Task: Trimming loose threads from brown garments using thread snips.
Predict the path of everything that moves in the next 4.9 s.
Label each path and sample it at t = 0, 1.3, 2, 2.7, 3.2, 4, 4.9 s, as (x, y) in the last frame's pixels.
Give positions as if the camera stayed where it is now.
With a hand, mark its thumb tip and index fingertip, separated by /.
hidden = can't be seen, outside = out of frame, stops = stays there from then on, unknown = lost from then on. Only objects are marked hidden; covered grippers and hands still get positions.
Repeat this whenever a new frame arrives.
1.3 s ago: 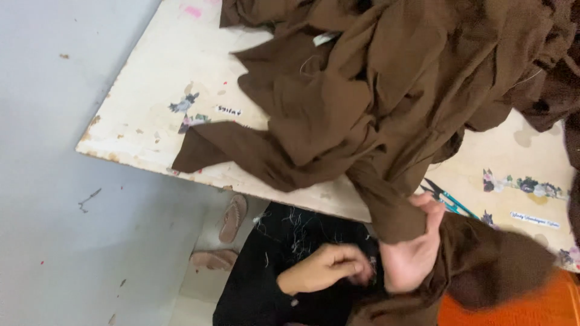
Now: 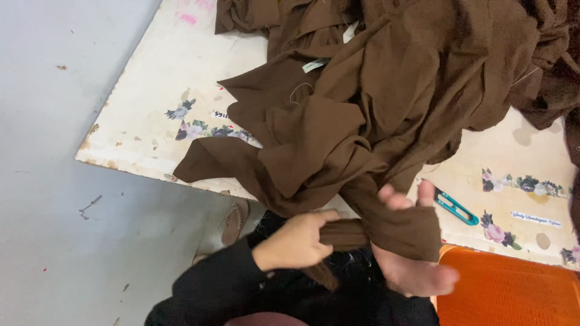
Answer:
brown garment: (362, 131) (368, 141) (361, 142) (358, 140) (354, 133) (352, 135) (364, 150)
left hand: (333, 246)/(335, 240) (380, 226)/(422, 233) (377, 205)/(377, 196) (373, 214)/(380, 199) (352, 204)/(366, 196) (351, 231)/(358, 232) (310, 165)/(306, 153)
right hand: (446, 274)/(421, 189) (369, 232)/(360, 223) (386, 219)/(391, 204) (396, 183)/(407, 188) (393, 211)/(401, 193) (370, 231)/(374, 213) (453, 206)/(456, 194)

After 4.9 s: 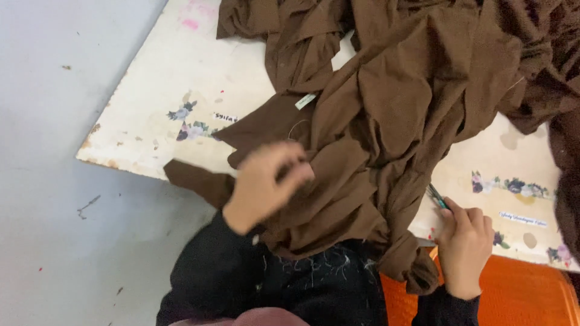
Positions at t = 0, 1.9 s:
brown garment: (362, 154) (360, 49)
left hand: (311, 168)/(307, 157) (118, 50)/(126, 55)

